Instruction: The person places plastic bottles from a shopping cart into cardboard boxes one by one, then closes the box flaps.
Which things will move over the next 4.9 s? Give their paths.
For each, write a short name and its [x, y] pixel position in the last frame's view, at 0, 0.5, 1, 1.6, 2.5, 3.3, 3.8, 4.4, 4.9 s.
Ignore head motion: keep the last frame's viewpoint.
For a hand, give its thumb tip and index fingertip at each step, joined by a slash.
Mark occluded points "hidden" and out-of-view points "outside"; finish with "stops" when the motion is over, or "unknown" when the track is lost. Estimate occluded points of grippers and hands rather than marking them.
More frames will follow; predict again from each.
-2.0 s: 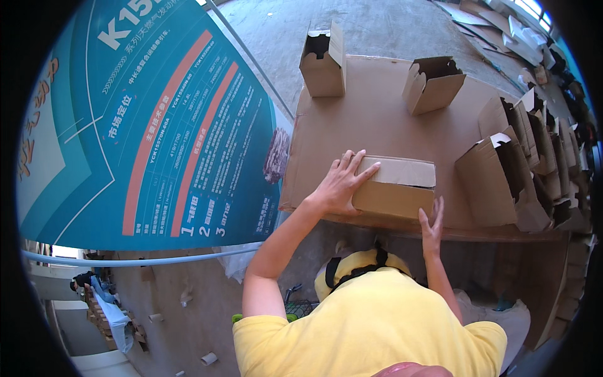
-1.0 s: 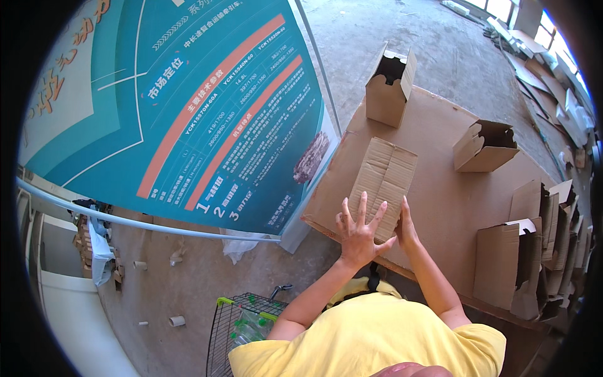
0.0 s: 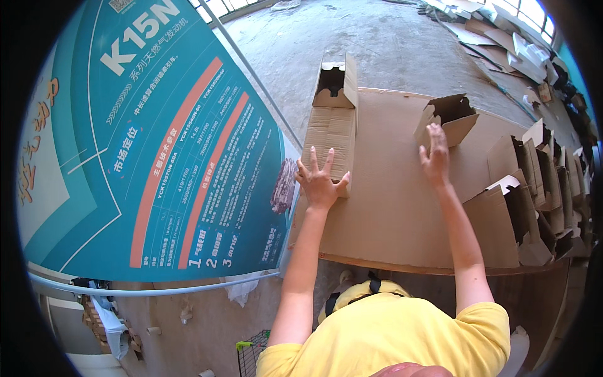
narrow brown cardboard box: [447, 122] [455, 142] [423, 205] [421, 206] [427, 193] [418, 229] [424, 235] [391, 230] [399, 229]
clear plastic bottle with green cap: hidden hidden hidden hidden [289, 375] [302, 286] [424, 222] [397, 225] [396, 234]
left hand: [348, 174]/[332, 151] [342, 174]/[325, 152] [337, 250]/[326, 236] [237, 347]/[237, 343] [281, 367]/[281, 366] [304, 291]/[269, 262] [418, 239]/[420, 207] [390, 234]/[392, 224] [336, 260]/[333, 239]
right hand: [422, 147]/[428, 126] [434, 151]/[431, 150] [401, 211]/[397, 206] [432, 219]/[433, 218] [438, 205]/[432, 201] [423, 246]/[420, 245] [430, 247]/[434, 245] [417, 250]/[417, 251] [425, 245]/[427, 247]

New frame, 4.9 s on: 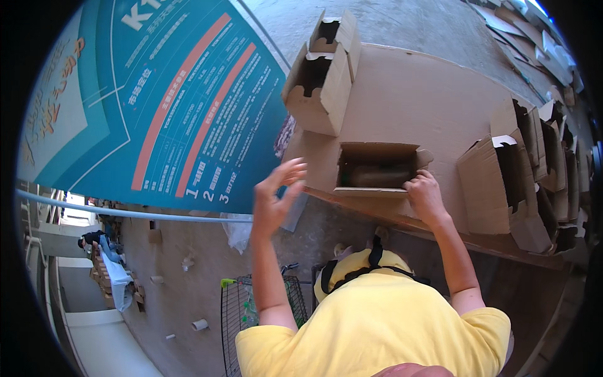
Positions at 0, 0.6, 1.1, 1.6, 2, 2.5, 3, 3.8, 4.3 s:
narrow brown cardboard box: [380, 171] [374, 172] [378, 174] [378, 174] [370, 167] [308, 168] [304, 144] [302, 151] [303, 149]
left hand: [301, 181]/[300, 161] [362, 184]/[355, 161] [356, 176]/[357, 147] [365, 191]/[378, 159] [363, 191]/[369, 158] [319, 195]/[304, 166] [315, 167]/[299, 146] [319, 194]/[274, 167] [316, 190]/[275, 165]
right hand: [408, 192]/[409, 194] [409, 180]/[413, 169] [404, 170]/[415, 143] [403, 184]/[417, 162] [391, 181]/[406, 153] [333, 168]/[331, 138] [326, 147]/[330, 127] [323, 194]/[329, 165] [327, 200]/[325, 171]

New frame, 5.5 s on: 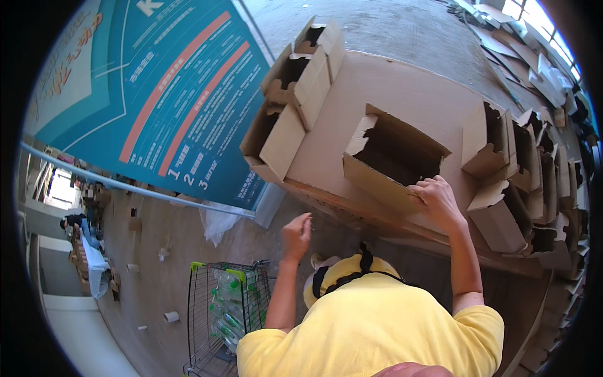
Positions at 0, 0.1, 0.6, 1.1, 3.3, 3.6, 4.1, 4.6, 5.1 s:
wide brown cardboard box with white-lined flaps: [394, 158] [380, 162] [381, 161] [397, 163] [389, 165] [384, 166] stops
clear plastic bottle with green cap: hidden hidden hidden [252, 295] [387, 179] [380, 169] stops
left hand: [307, 221]/[308, 215] [271, 230]/[271, 224] [265, 302]/[258, 304] [260, 291]/[256, 304] [371, 174]/[374, 169] [376, 149]/[382, 136] [226, 270]/[220, 275] [250, 268]/[256, 278] [249, 273]/[254, 280]
right hand: [412, 199]/[411, 195] [401, 201]/[401, 197] [413, 201]/[411, 199] [435, 199]/[433, 189] [406, 211]/[408, 210] [407, 208]/[409, 206] [407, 193]/[409, 187] [401, 196]/[404, 194] [391, 201]/[394, 199]

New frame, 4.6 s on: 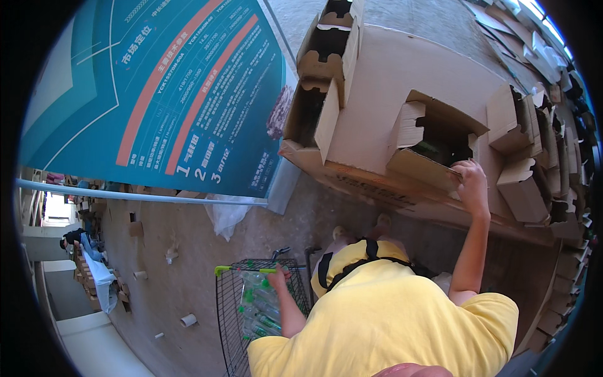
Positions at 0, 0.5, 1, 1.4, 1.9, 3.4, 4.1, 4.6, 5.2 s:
wire shopping cart with green corners: [256, 311] [262, 319] [265, 312] [261, 281] [258, 245] [232, 246] stops
clear plastic bottle with green cap: hidden hidden hidden hidden hidden [281, 180] [242, 214] [454, 135] [414, 153]
left hand: [277, 262]/[285, 271] [275, 268]/[282, 274] [290, 245]/[292, 254] [309, 210]/[305, 219] [334, 191]/[328, 196] [293, 184]/[273, 184] [266, 220]/[247, 192] [448, 163]/[449, 131] [398, 173]/[403, 163]
right hand: [451, 175]/[452, 172] [443, 180]/[445, 178] [447, 176]/[448, 175] [453, 180]/[448, 175] [459, 187]/[450, 177] [465, 193]/[456, 179] [464, 194]/[459, 183] [462, 192]/[459, 184] [458, 193]/[456, 188]

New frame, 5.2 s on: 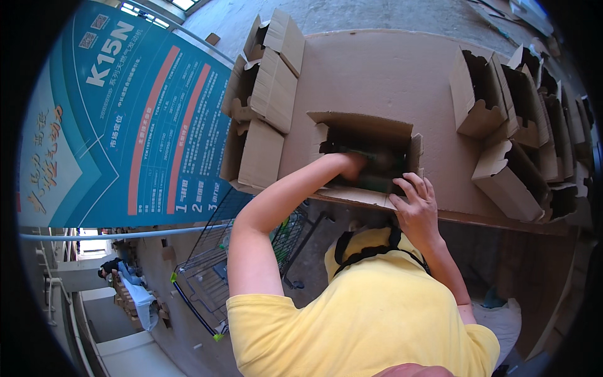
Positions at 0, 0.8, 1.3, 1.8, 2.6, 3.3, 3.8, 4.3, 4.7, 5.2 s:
wide brown cardboard box with white-lined flaps: [366, 158] [358, 158] [361, 157] [365, 161] [366, 160] [340, 136] [337, 132] [340, 123] [318, 57] [312, 41]
clear plastic bottle with green cap: [369, 160] [358, 156] hidden hidden hidden hidden hidden hidden hidden hidden
left hand: [350, 185]/[360, 172] [328, 178]/[320, 151] [335, 154]/[317, 111] [343, 165]/[338, 133] [351, 179]/[362, 134] [348, 178]/[334, 139] [348, 180]/[339, 148] [347, 165]/[334, 136] [339, 79]/[323, 60] [331, 48]/[314, 39]
right hand: [398, 204]/[394, 199] [400, 193]/[406, 173] [405, 177]/[424, 156] [408, 175]/[424, 154] [402, 172]/[402, 153] [382, 110]/[374, 92] [372, 130]/[381, 116] [350, 163]/[366, 140] [345, 107]/[350, 81] [377, 191]/[385, 160]

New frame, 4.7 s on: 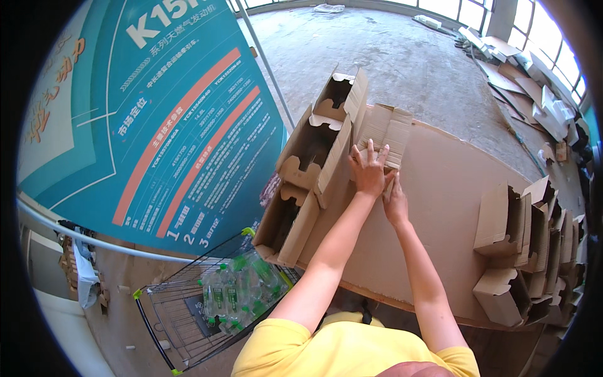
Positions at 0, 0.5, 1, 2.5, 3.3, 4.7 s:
wide brown cardboard box with white-lined flaps: [384, 141] [382, 119] [385, 122] stops
brown cardboard box with notched flaps: [499, 221] [499, 221] [499, 221] [394, 260] [397, 271] [393, 266]
clear plastic bottle with green cap: hidden hidden hidden hidden [215, 294] [205, 282]
left hand: [395, 171]/[388, 146] [395, 134]/[382, 116] [389, 187]/[390, 164] [253, 289]/[245, 286] [226, 293]/[217, 290] [182, 290]/[190, 260]
right hand: [385, 198]/[400, 174] [395, 289]/[412, 264] [477, 277]/[493, 260] [405, 292]/[405, 289] [413, 301]/[412, 297] [412, 297]/[404, 288]

